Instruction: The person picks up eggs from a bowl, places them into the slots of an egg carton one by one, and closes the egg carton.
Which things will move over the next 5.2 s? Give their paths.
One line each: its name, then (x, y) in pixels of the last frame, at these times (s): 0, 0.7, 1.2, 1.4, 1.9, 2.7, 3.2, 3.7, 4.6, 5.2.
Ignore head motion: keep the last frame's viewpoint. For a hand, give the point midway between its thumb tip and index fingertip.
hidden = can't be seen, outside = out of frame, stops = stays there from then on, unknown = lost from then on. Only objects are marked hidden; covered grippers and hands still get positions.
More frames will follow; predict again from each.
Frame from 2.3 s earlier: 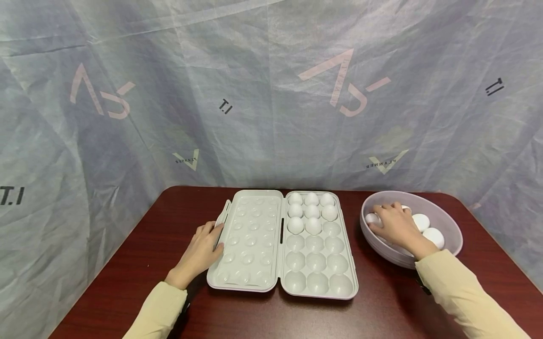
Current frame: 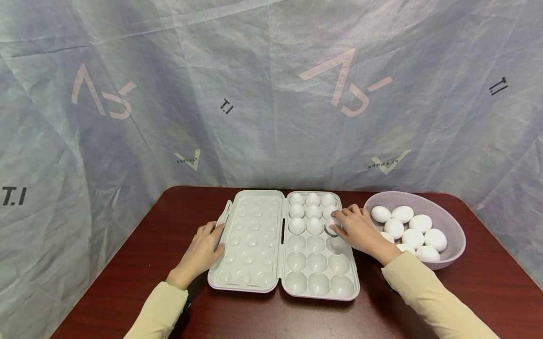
right hand: (332, 222) (331, 226) (332, 225) (333, 225) (333, 221) (372, 210) (385, 212) (385, 215) (380, 215) (380, 216)

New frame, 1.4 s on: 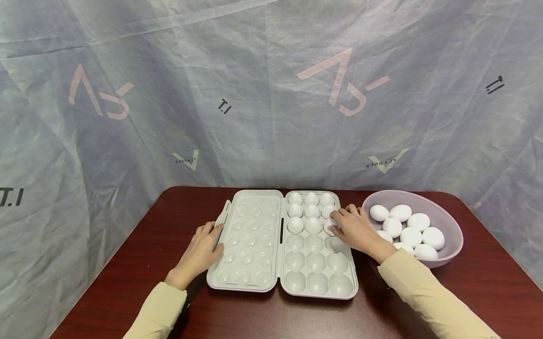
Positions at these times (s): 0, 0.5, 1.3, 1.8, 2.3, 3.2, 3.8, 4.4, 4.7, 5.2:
right hand: (332, 224) (332, 220) (370, 209) (383, 211) (383, 214) (379, 213) (378, 215) (377, 216) (377, 218) (378, 210)

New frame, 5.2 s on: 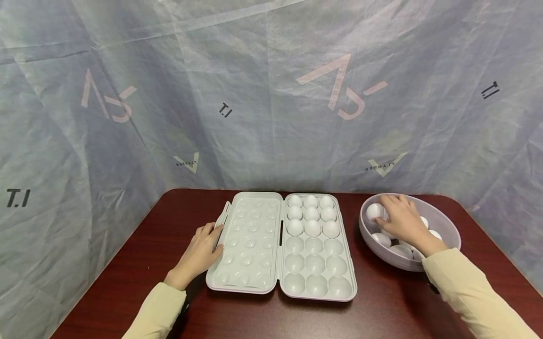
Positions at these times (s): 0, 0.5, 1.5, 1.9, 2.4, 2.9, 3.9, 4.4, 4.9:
white egg: (376, 213) (364, 208) (318, 234) (304, 238) (295, 242) stops
right hand: (377, 212) (365, 208) (316, 234) (302, 239) (295, 242) (293, 245) (303, 234) (342, 218) (379, 218)

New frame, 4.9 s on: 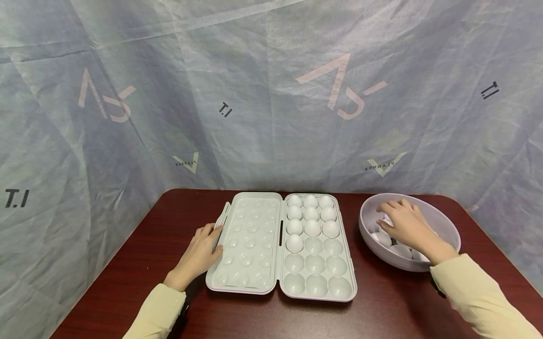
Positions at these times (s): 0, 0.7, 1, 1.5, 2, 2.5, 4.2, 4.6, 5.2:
white egg: (387, 226) (387, 226) (386, 227) (385, 227) (385, 224) (385, 223) (334, 224) (319, 235) (314, 242)
right hand: (379, 218) (388, 225) (385, 224) (384, 222) (382, 222) (384, 222) (334, 225) (319, 236) (313, 244)

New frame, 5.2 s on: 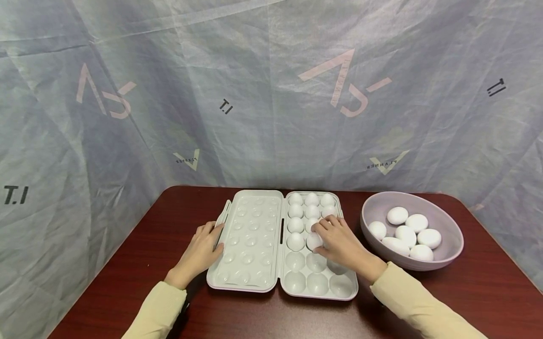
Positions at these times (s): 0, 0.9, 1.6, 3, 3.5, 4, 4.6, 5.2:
white egg: (377, 230) (377, 230) hidden (377, 228) (377, 227) (378, 226) (378, 212) (356, 215)
right hand: (314, 243) (315, 240) (357, 215) (377, 225) (377, 226) (378, 227) (380, 213) (356, 215)

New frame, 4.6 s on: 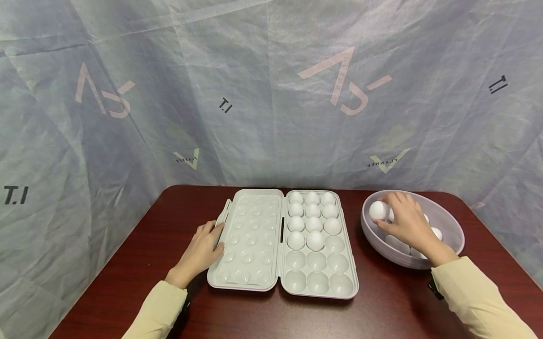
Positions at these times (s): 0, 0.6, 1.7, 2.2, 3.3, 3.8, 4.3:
white egg: (378, 211) (356, 214) (337, 240) stops
right hand: (380, 212) (356, 214) (336, 243) (334, 245) (336, 236) (360, 221) (380, 227)

